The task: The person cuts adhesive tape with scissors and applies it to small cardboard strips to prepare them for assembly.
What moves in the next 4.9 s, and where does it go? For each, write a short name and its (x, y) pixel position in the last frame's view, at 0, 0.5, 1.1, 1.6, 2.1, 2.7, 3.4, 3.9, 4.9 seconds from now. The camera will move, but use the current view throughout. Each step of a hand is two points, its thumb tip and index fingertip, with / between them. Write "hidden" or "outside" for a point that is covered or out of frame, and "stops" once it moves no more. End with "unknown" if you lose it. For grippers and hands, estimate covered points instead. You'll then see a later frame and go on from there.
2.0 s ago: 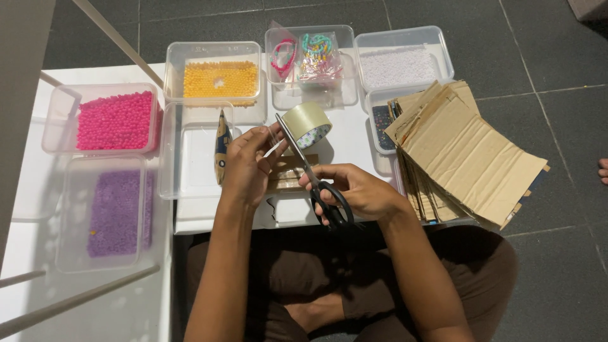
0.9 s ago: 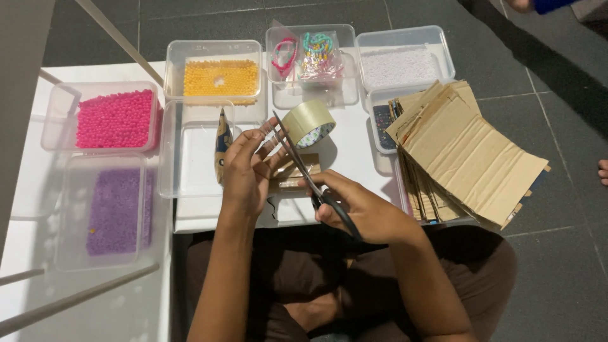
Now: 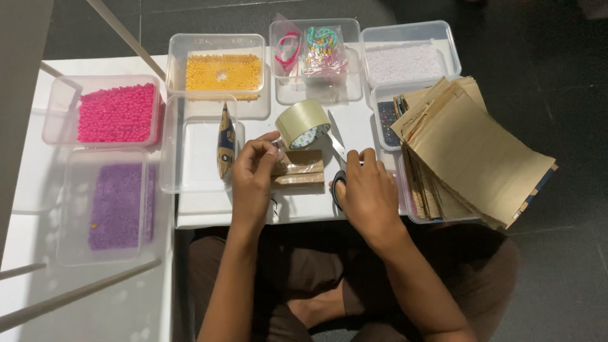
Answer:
small folded cardboard piece: (297, 168) (297, 168) (297, 168) (297, 168) (297, 168) (297, 168) (282, 170) (286, 172) (288, 169)
short piece of clear tape: (278, 149) (280, 159) (301, 168) (302, 171) (300, 171) (289, 171) (290, 172) (295, 172) (289, 179)
left hand: (275, 151)/(278, 156) (283, 158)/(284, 163) (298, 162)/(301, 166) (299, 167)/(304, 163) (298, 172)/(300, 158) (286, 178)/(290, 177) (277, 179)/(278, 172) (285, 193)/(275, 166) (285, 180)/(278, 179)
right hand: (340, 185)/(353, 166) (333, 167)/(329, 157) (307, 177)/(299, 164) (302, 180)/(300, 165) (303, 173)/(309, 163) (297, 176)/(295, 171) (305, 170)/(305, 164) (300, 174)/(302, 164) (296, 183)/(302, 179)

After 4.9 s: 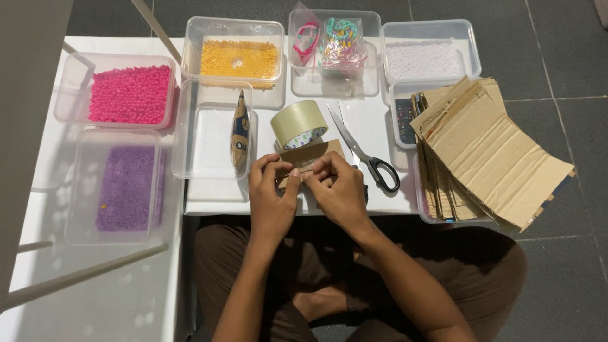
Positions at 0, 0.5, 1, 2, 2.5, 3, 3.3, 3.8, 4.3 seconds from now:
left hand: (298, 172)/(291, 171) (299, 177)/(291, 175) (300, 177)/(292, 175) (298, 178)/(286, 170) (298, 177)/(285, 169) (307, 186)/(291, 164) (304, 186)/(298, 162) (302, 187)/(292, 153) (304, 188)/(292, 152)
right hand: (309, 176)/(315, 172) (306, 177)/(315, 175) (309, 176)/(316, 174) (307, 175)/(316, 173) (311, 170)/(309, 169) (315, 180)/(300, 174) (323, 185)/(299, 172) (321, 194)/(297, 173) (319, 191)/(304, 183)

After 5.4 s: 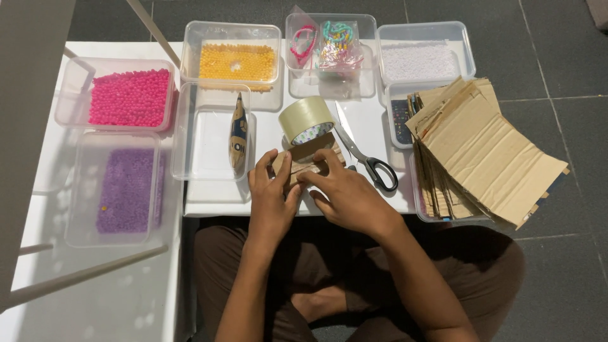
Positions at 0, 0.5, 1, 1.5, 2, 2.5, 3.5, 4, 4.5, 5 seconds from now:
roll of clear tape: (306, 120) (306, 120) (306, 120) (306, 120) (312, 120) (324, 120) (334, 127) (340, 131) (326, 119) (315, 122)
left hand: (301, 188)/(289, 153) (307, 190)/(290, 150) (306, 187)/(285, 148) (303, 185)/(278, 148) (304, 157)/(260, 107) (303, 146)/(272, 85) (299, 135)/(300, 139) (296, 140)/(296, 146) (284, 133)/(288, 139) (285, 130)/(287, 135)
right hand: (315, 195)/(303, 180) (316, 179)/(320, 175) (316, 169)/(315, 150) (309, 165)/(313, 122) (331, 153)/(326, 124) (349, 134)/(374, 100) (348, 147)/(363, 105) (373, 136)/(359, 110) (363, 131)/(366, 107) (354, 183)/(353, 148)

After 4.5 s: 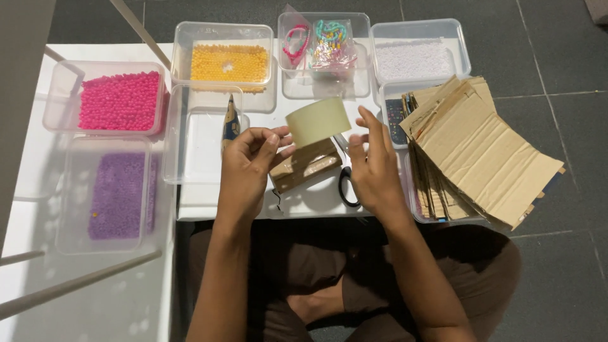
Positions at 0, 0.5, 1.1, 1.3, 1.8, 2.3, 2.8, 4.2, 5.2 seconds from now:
black-handled scissors: (346, 163) (345, 158) (344, 147) (330, 191) (315, 203) (311, 190) (308, 182) (311, 172) (314, 167)
roll of clear tape: (318, 122) (308, 124) (306, 121) (308, 115) (311, 111) (320, 119) (322, 123) (310, 115) (288, 106)
left hand: (275, 136)/(280, 142) (278, 133)/(280, 138) (272, 128)/(277, 133) (269, 123)/(274, 130) (262, 124)/(266, 130) (271, 130)/(276, 137) (275, 134)/(279, 139) (270, 135)/(276, 136) (260, 140)/(268, 139)
right hand: (355, 134)/(359, 109) (349, 186)/(347, 150) (346, 183)/(348, 144) (330, 220)/(317, 183) (327, 242)/(317, 214) (318, 229)/(304, 205) (316, 215)/(301, 194) (317, 189)/(300, 178) (321, 185)/(306, 166)

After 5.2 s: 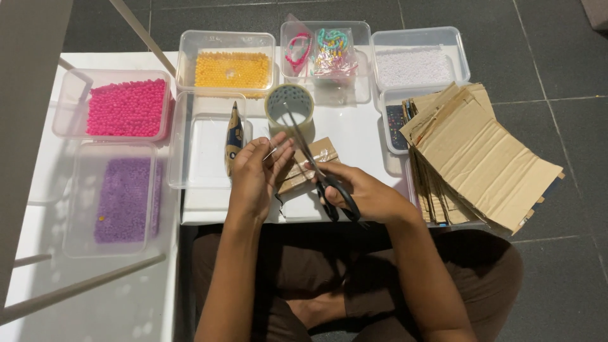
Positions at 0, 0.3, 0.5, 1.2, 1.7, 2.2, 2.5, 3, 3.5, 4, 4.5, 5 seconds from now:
black-handled scissors: (315, 168) (349, 151) (358, 155) stops
short piece of clear tape: (275, 150) (283, 147) (279, 147) (303, 172) (302, 173) (297, 170) (297, 172) (296, 179) (294, 184) (290, 183) stops
left hand: (263, 142)/(271, 141) (277, 145)/(281, 150) (279, 149)/(279, 151) (300, 171)/(297, 175) (299, 168)/(298, 172) (305, 169)/(299, 162) (281, 173)/(282, 164) (292, 180)/(292, 177) (291, 182)/(293, 184) (286, 184)/(288, 186) (280, 189)/(280, 189) (282, 192)/(272, 182)
right hand: (322, 186)/(308, 168) (334, 173)/(353, 140) (347, 178)/(362, 161) (312, 178)/(303, 168) (305, 179)/(298, 165) (300, 174)/(296, 158) (309, 169)/(310, 161) (301, 180)/(301, 172) (298, 189)/(297, 181) (294, 188)/(296, 180) (296, 186)/(299, 171) (300, 182)/(310, 168)

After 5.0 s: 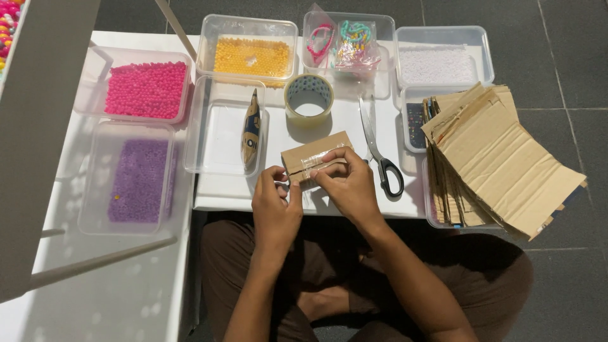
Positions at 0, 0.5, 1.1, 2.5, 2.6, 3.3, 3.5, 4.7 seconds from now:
left hand: (295, 184)/(285, 173) (292, 183)/(288, 167) (294, 187)/(306, 171) (293, 186)/(294, 166) (294, 186)/(295, 166) (301, 169)/(297, 168) (305, 168)/(302, 165) (300, 165)/(298, 169)

